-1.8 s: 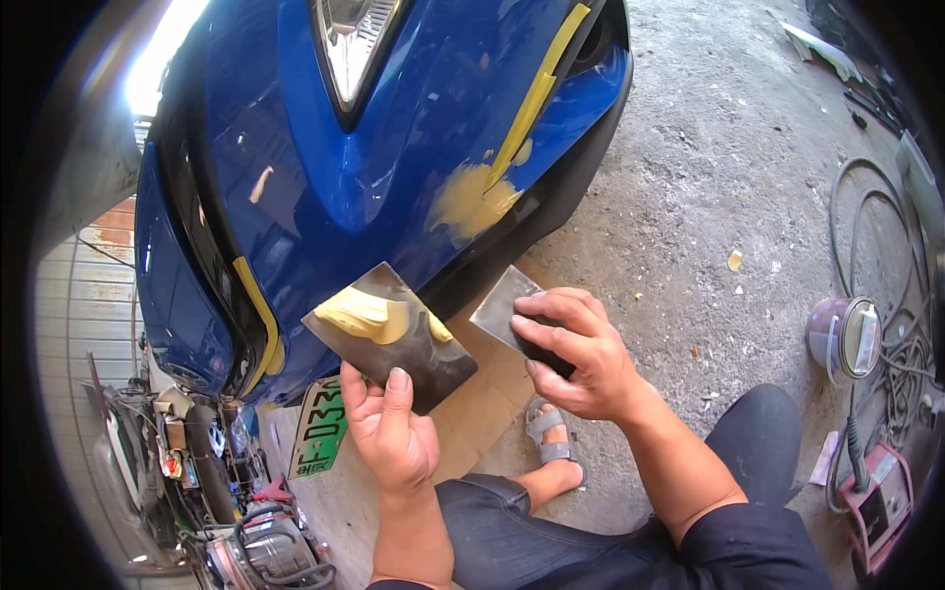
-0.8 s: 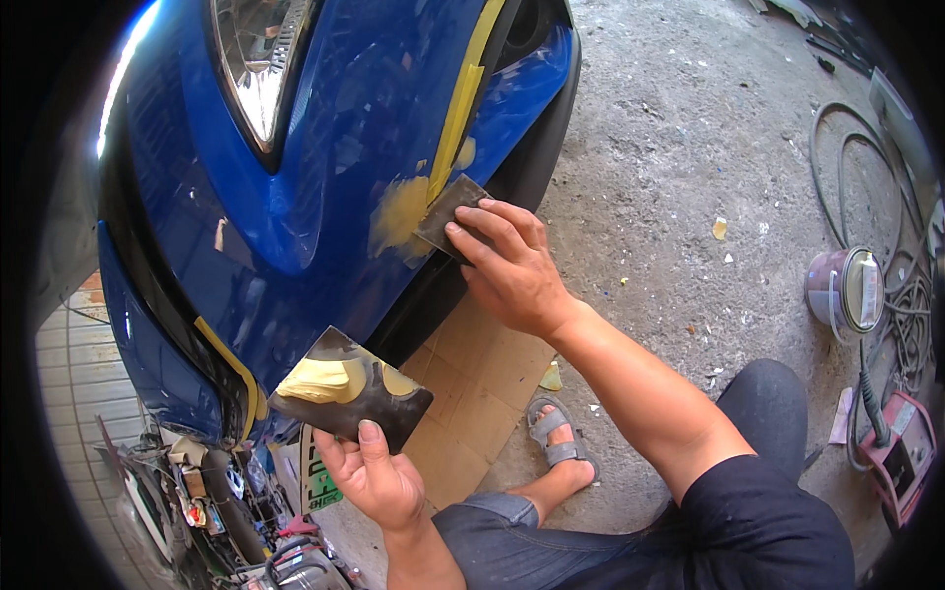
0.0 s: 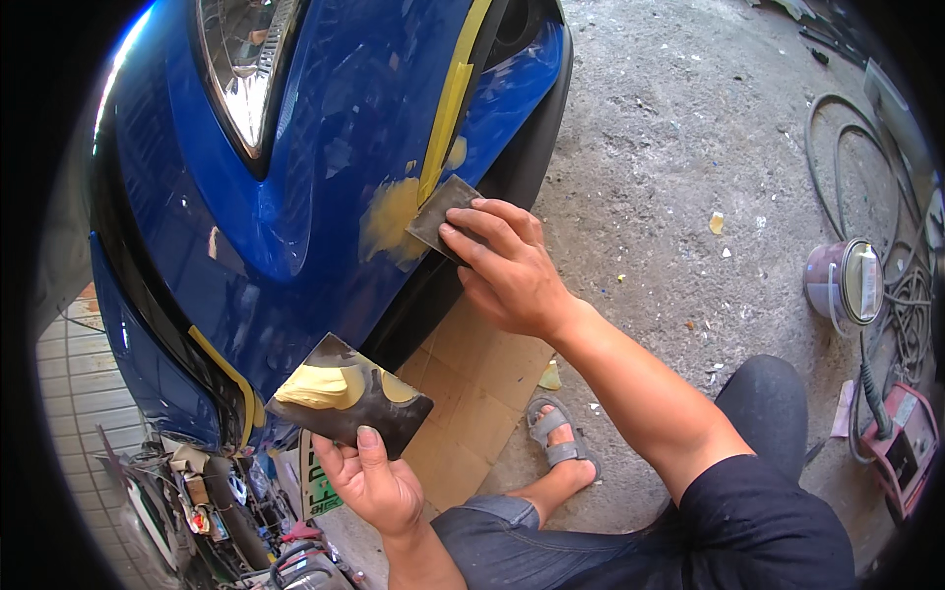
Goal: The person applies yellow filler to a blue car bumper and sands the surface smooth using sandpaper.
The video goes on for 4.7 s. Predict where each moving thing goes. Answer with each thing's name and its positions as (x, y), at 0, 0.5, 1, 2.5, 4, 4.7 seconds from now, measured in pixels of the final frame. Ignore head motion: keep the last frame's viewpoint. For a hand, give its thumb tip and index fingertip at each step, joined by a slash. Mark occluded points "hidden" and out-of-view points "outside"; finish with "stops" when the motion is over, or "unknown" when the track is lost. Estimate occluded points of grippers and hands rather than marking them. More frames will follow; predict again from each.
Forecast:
dark metal filler spreader: (453, 223) (459, 227) (462, 220) (480, 217) (462, 248) (451, 265)
right hand: (475, 270)/(451, 235) (483, 271)/(458, 237) (490, 268)/(465, 228) (505, 256)/(476, 228) (454, 285)/(461, 243) (447, 303)/(449, 265)

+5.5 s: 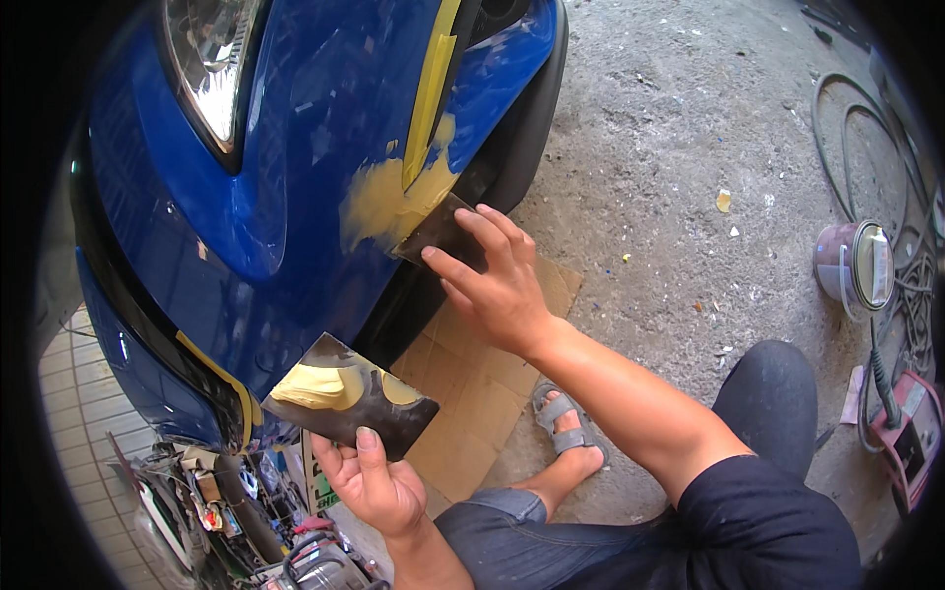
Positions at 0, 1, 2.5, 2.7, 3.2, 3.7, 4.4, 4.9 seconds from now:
metal mixing plate with yellow filler: hidden (348, 390) hidden (352, 390) (354, 395) (353, 394) (365, 386) (366, 383)
dark metal filler spreader: (443, 240) (441, 212) (438, 231) (453, 243) (459, 252) (449, 223) (461, 259) (436, 212)
right hand: (461, 284)/(437, 261) (467, 256)/(423, 235) (468, 267)/(422, 247) (478, 283)/(438, 259) (486, 308)/(454, 277) (475, 262)/(436, 239) (494, 310)/(464, 276) (460, 253)/(436, 228)

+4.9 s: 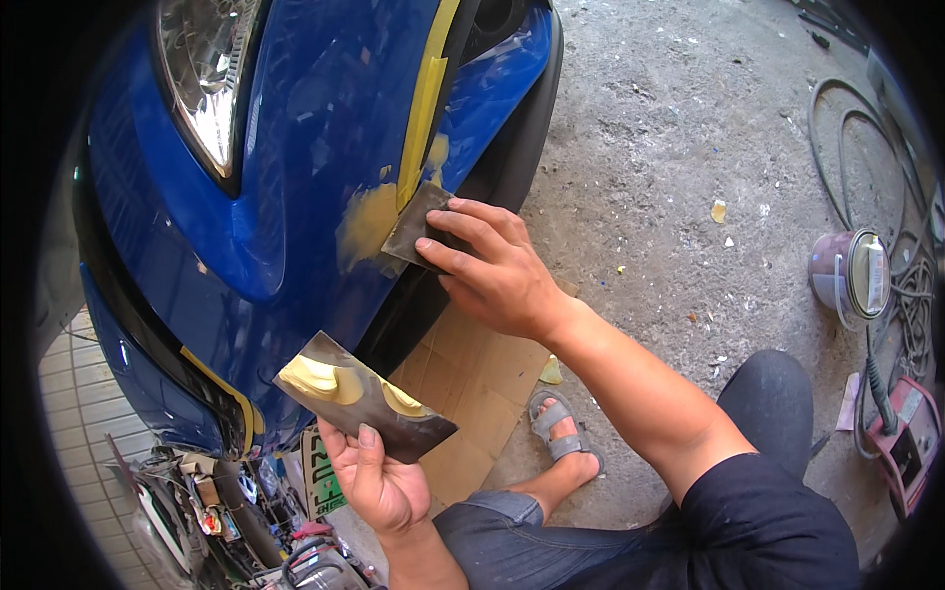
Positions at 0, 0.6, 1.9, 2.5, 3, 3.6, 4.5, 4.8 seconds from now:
dark metal filler spreader: (430, 232) (465, 244) (461, 221) (474, 296) (478, 215) (442, 286) (447, 244) (430, 302)
right hand: (453, 271)/(429, 248) (482, 292)/(463, 266) (488, 260)/(461, 238) (494, 335)/(482, 307) (464, 248)/(474, 211) (440, 328)/(437, 291) (433, 266)/(446, 238) (435, 327)/(439, 295)

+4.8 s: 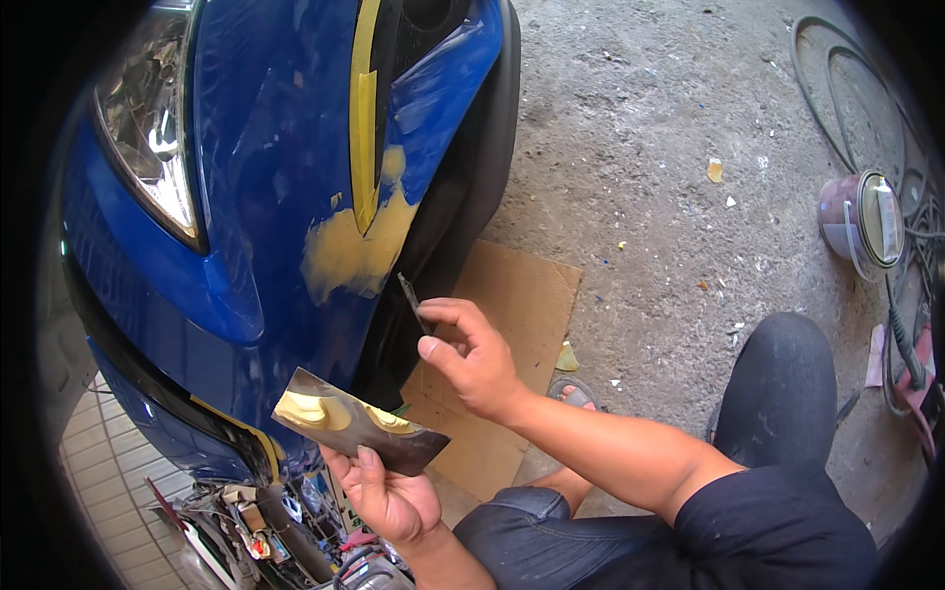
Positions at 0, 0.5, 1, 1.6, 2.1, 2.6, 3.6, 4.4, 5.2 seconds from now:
metal mixing plate with yellow filler: (357, 422) (359, 425) (358, 426) (358, 428) (368, 417) (338, 425) (465, 435) (368, 421) (363, 426)
dark metal filler spreader: (418, 314) (430, 280) (419, 309) (421, 276) (407, 411) (514, 306) (475, 400) (491, 233) (416, 248)
right hand: (425, 339)/(426, 305) (431, 281)/(431, 257) (412, 308)/(421, 284) (411, 281)/(424, 256) (464, 441)/(432, 406) (542, 328)/(515, 292) (564, 401)/(481, 431) (507, 182)/(459, 193) (425, 228)/(392, 219)

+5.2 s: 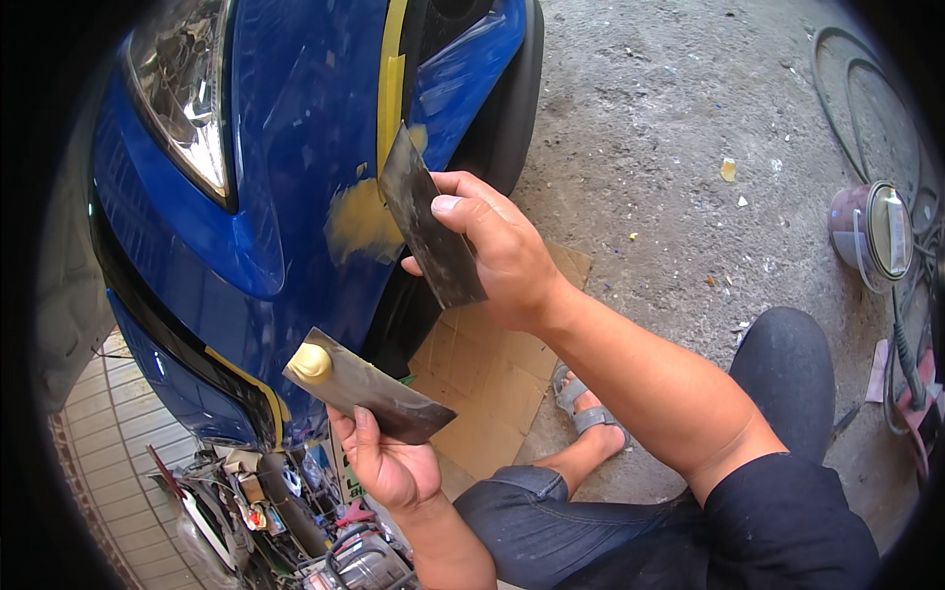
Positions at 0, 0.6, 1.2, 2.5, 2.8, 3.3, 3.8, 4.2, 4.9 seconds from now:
metal mixing plate with yellow filler: (369, 385) (366, 389) (368, 387) (366, 374) (354, 368) (362, 359) (351, 388) (360, 389) (365, 386)
dark metal filler spreader: (431, 218) (420, 238) (426, 239) (447, 358) (441, 302) (419, 328) (472, 144) (443, 125) (443, 125)
right hand: (440, 200)/(410, 191) (422, 236)/(401, 214) (432, 237)/(406, 219) (487, 390)/(459, 356) (485, 351)/(452, 319) (473, 368)/(434, 349) (499, 186)/(475, 151) (476, 158)/(434, 141) (476, 157)/(437, 148)

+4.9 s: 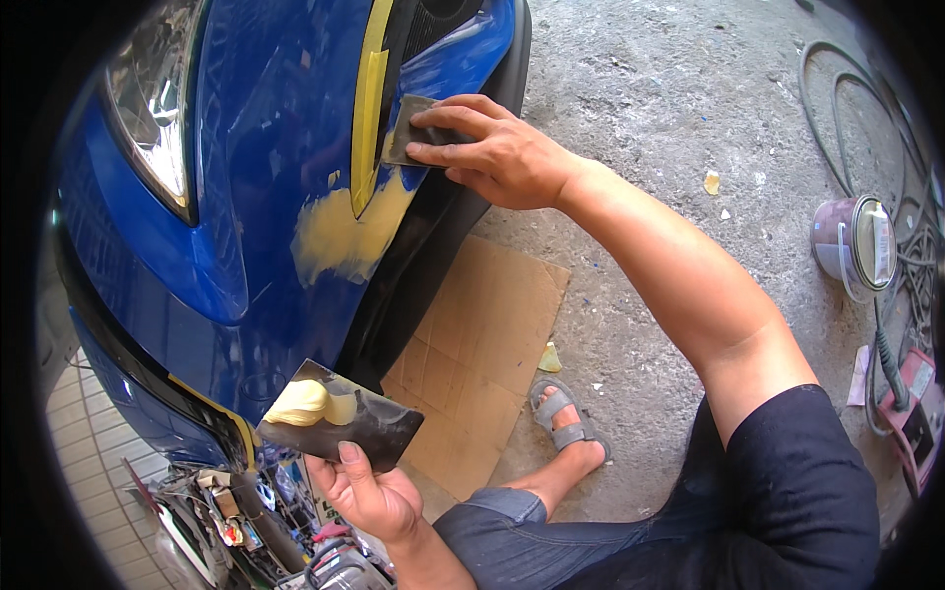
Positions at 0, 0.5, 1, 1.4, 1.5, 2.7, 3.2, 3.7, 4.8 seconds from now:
metal mixing plate with yellow filler: (340, 416) (342, 415) (345, 417) (346, 413) (346, 415) (370, 403) (380, 383) (389, 589) hidden
dark metal filler spreader: (422, 133) (432, 141) (435, 145) (437, 148) (435, 144) (457, 227) (532, 330) (633, 523) hidden
left hand: (346, 449)/(312, 421) (349, 449)/(313, 417) (351, 451)/(314, 419) (354, 447)/(316, 416) (353, 448)/(317, 416) (369, 439)/(333, 395) (375, 415)/(346, 368) outside/(380, 559) unknown
right hand: (456, 168)/(415, 158) (466, 172)/(420, 162) (463, 174)/(423, 166) (466, 176)/(422, 167) (467, 173)/(423, 163) (516, 278)/(461, 253) (574, 363)/(537, 345) (644, 524)/(624, 490) unknown

